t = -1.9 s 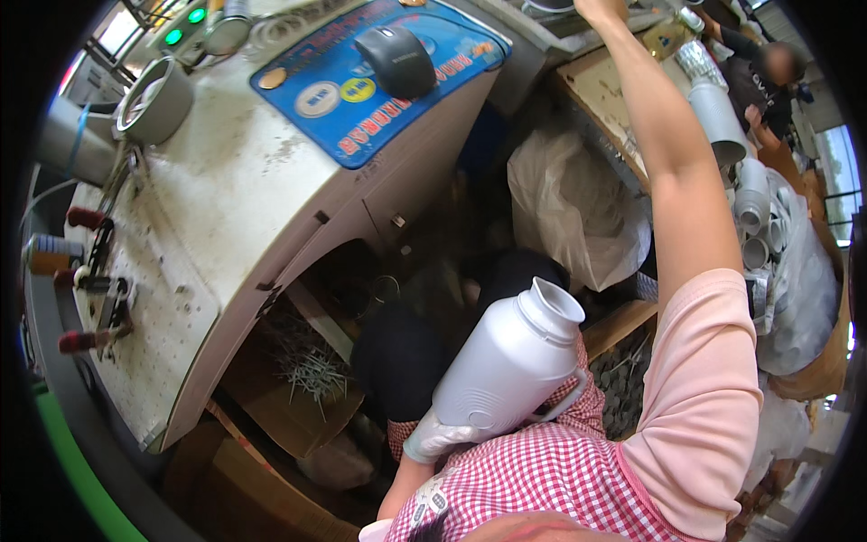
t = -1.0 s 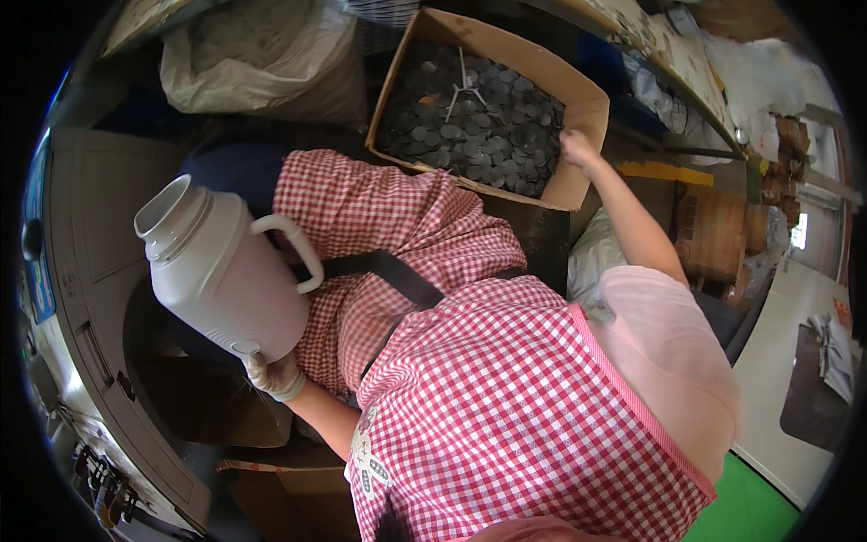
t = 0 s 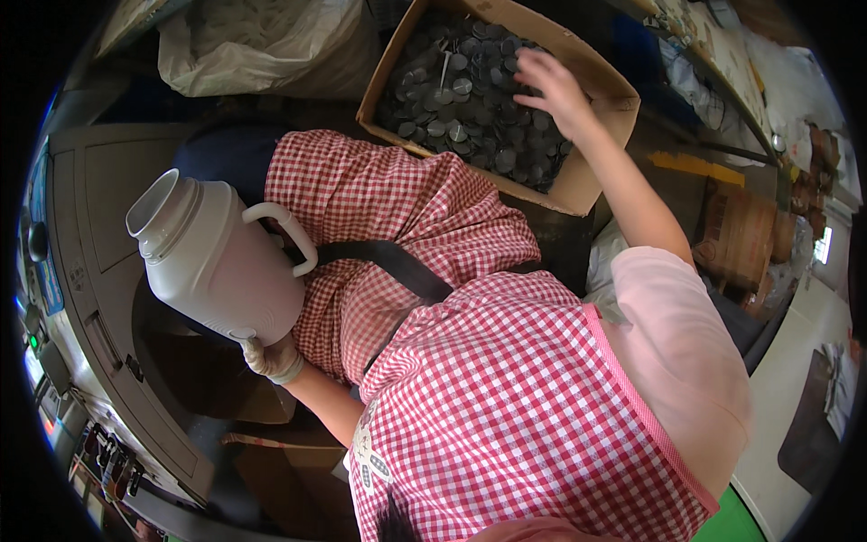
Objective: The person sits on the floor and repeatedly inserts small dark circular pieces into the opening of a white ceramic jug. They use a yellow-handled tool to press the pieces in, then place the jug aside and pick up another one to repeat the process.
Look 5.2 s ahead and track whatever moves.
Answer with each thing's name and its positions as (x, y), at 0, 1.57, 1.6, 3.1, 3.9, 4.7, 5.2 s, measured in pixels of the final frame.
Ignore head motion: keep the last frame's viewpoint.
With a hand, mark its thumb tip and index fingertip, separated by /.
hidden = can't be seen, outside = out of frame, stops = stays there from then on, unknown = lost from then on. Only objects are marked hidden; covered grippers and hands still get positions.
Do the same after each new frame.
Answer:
white jug with handle: (219, 262) (216, 289) (217, 290) (226, 275) (228, 273) (227, 271) (231, 294)
dark gray round disc: hidden hidden hidden (251, 290) hidden (403, 118) (268, 304)
left hand: (251, 347)/(235, 306) (251, 370)/(235, 337) (253, 369)/(235, 339) (286, 308)/(250, 296) (240, 347)/(229, 317) (241, 348)/(233, 315) (267, 342)/(259, 309)
right hand: (516, 63)/(514, 54) (498, 96)/(498, 84) (497, 95)/(498, 84) (251, 283)/(259, 277) (509, 95)/(505, 92) (428, 117)/(415, 120) (270, 296)/(281, 300)

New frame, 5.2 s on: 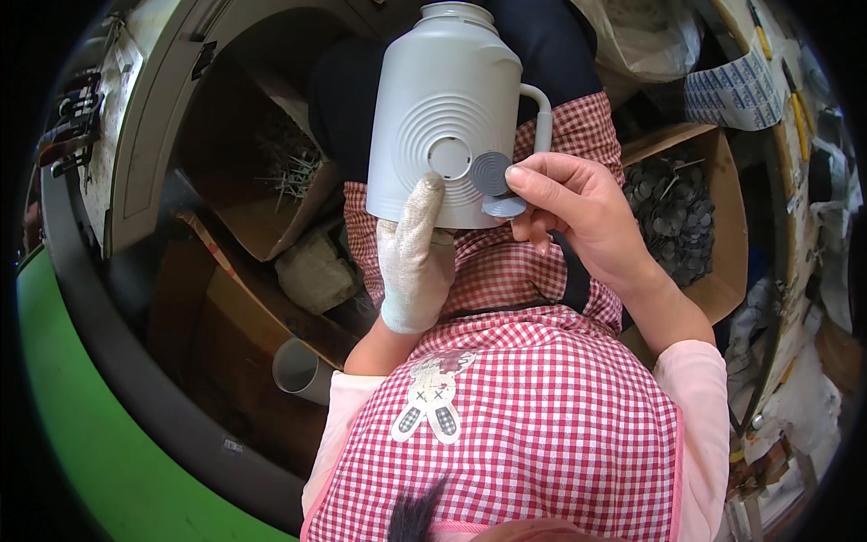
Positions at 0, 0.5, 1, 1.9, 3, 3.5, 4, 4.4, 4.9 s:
white jug with handle: (444, 119) (453, 118) (440, 116) (455, 104) (436, 102) (446, 97) (428, 96) stops
yellow-handled knife: (759, 31) (759, 31) (759, 31) (759, 31) (759, 31) (759, 31) (749, 40) (532, 207) (465, 147)
dark gray round disc: (492, 173) (700, 190) (693, 171) (479, 163) (443, 145) (420, 136) (418, 125) stops
left hand: (423, 191)/(442, 160) (437, 209)/(415, 154) (405, 189)/(400, 153) (465, 179)/(465, 153) (419, 206)/(445, 154) (431, 142)/(418, 109) (400, 138)/(408, 114) (408, 153)/(412, 113) (428, 171)/(417, 125)
right hand: (518, 175)/(499, 184) (704, 202)/(699, 197) (695, 179)/(689, 180) (489, 166)/(494, 169) (454, 156)/(501, 103) (649, 10)/(651, 5) outside (502, 162)/(465, 110) (489, 169)/(455, 117)

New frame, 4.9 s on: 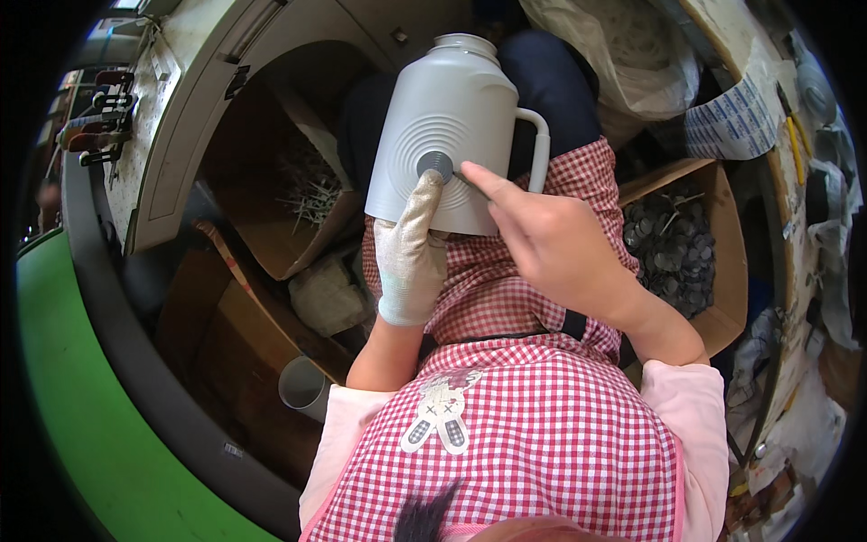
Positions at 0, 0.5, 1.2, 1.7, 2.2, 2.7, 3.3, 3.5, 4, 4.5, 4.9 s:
white jug with handle: (444, 135) (483, 187) (441, 176) (446, 170) (444, 160) (476, 143) (318, 120) (72, 226) (67, 148) (74, 152) hidden
yellow-handled knife: (474, 187) (617, 164) (466, 221) (473, 217) (543, 172) (608, 132) (696, 59) (713, 46) (739, 24) stops
dark gray round disc: (435, 168) (438, 226) (440, 190) (448, 183) (468, 172) (419, 215) (357, 195) (119, 218) hidden hidden hidden
left hand: (441, 207)/(433, 165) (447, 233)/(441, 198) (428, 224)/(432, 190) (440, 220)/(442, 189) (469, 204)/(469, 181) (423, 221)/(415, 190) (298, 168)/(294, 125) (139, 224)/(121, 207) (59, 164)/(57, 177) (64, 167)/(71, 165) (103, 274)/(101, 255)
right hand: (496, 208)/(467, 159) (613, 72)/(562, 83) (496, 236)/(448, 199) (503, 233)/(456, 193) (509, 225)/(467, 178) (569, 114)/(571, 71) outside (709, 12)/(711, 6) (505, 77)/(502, 60) (501, 77)/(498, 69) (518, 79)/(509, 64)

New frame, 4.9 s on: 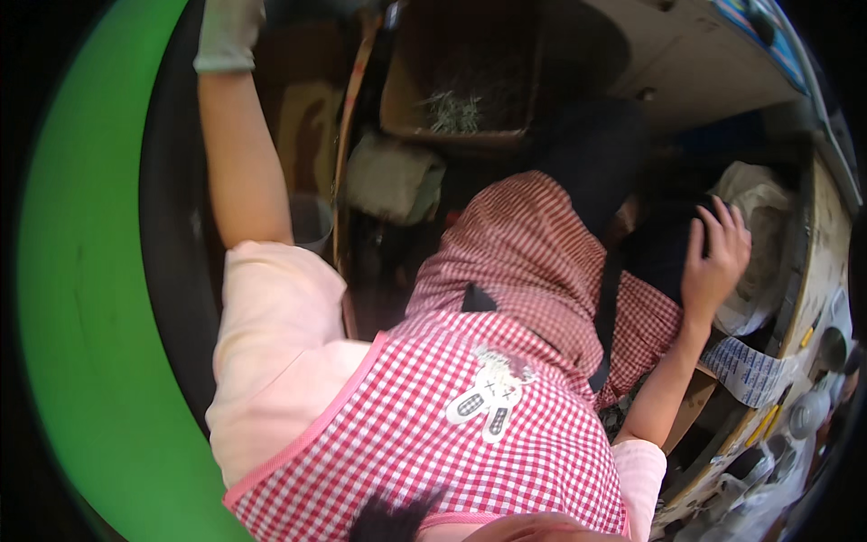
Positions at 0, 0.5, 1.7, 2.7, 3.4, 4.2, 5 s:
white jug with handle: (309, 224) (304, 233) (722, 295) (725, 238) (602, 174) (621, 265) (597, 204)
yellow-handled knife: (809, 332) (809, 332) (809, 332) (809, 332) (808, 315) (650, 253) (620, 325)
left hand: outside (314, 245)/(312, 231) (606, 158)/(590, 136) (624, 123)/(597, 123) (533, 254)/(530, 178) (556, 269)/(577, 239) (574, 265)/(565, 264)
right hand: (702, 224)/(705, 212) (697, 241)/(701, 228) (714, 236)/(707, 224) (632, 216)/(641, 207) (816, 285)/(808, 282) (640, 261)/(671, 257) (604, 270)/(598, 323)

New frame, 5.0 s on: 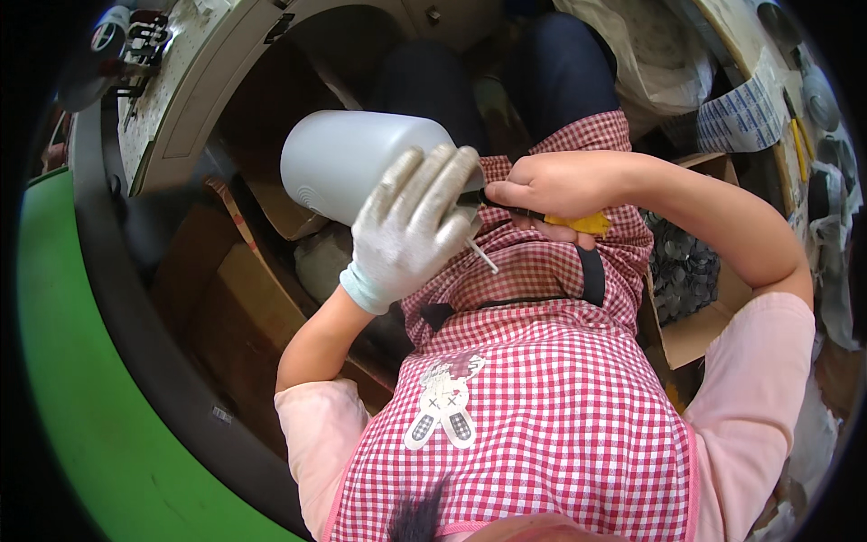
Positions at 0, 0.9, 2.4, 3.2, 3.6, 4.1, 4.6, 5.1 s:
white jug with handle: (373, 167) (216, 174) (318, 130) (319, 107) (371, 130) (381, 142) (415, 134) (545, 134)
yellow-handled knife: (545, 215) hidden hidden (735, 16) stops
translucent white ring: hidden hidden hidden hidden (632, 68) (421, 133) hidden hidden
left hand: (465, 208)/(449, 217) (239, 175)/(217, 177) (283, 155)/(270, 161) (352, 135)/(225, 95) (430, 173)/(303, 85) (458, 185)/(350, 93) (466, 203)/(350, 102) (306, 164)/(305, 175)

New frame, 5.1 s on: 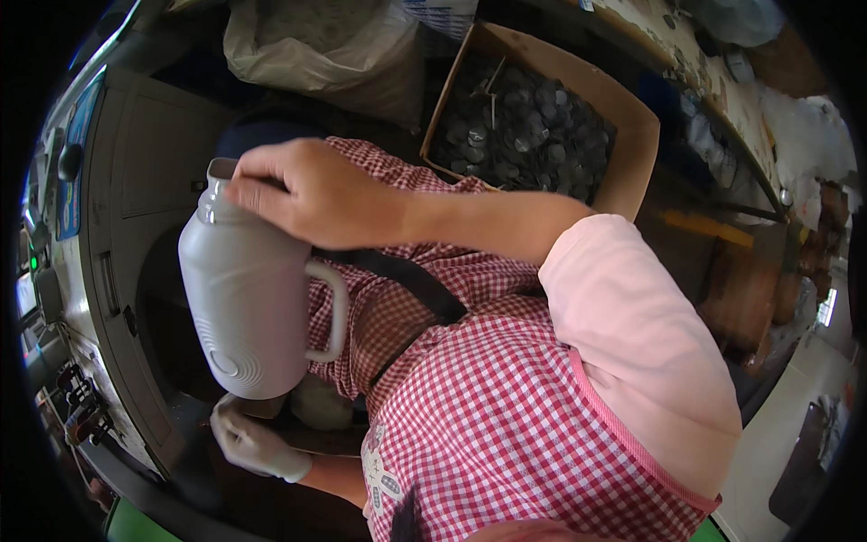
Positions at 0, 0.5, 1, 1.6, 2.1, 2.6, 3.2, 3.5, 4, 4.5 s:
white jug with handle: (251, 291) (234, 292) (246, 257) (256, 246) (254, 268) (254, 260) (251, 262) (248, 255) (228, 290) (227, 296)
yellow-handled knife: outside outside outside outside outside outside outside outside (320, 80) hidden
dark gray round disc: hidden hidden (440, 124) (278, 281) (281, 287) (278, 280) (262, 289) (240, 302) (236, 300) (232, 289)
left hand: (214, 399)/(225, 396) (288, 345)/(237, 357) (237, 338)/(243, 302) (316, 292)/(290, 274) (299, 314)/(269, 286) (305, 310)/(274, 285) (264, 288)/(244, 274) (236, 313)/(239, 284) (243, 339)/(246, 312) (234, 323)/(238, 290)
right hand: (232, 203)/(238, 205) (530, 112)/(523, 107) (448, 117)/(440, 118) (274, 278)/(288, 268) (270, 282)/(281, 213) (272, 282)/(264, 211) (291, 56)/(293, 38) outside (215, 77)/(209, 84) (297, 261)/(234, 288)

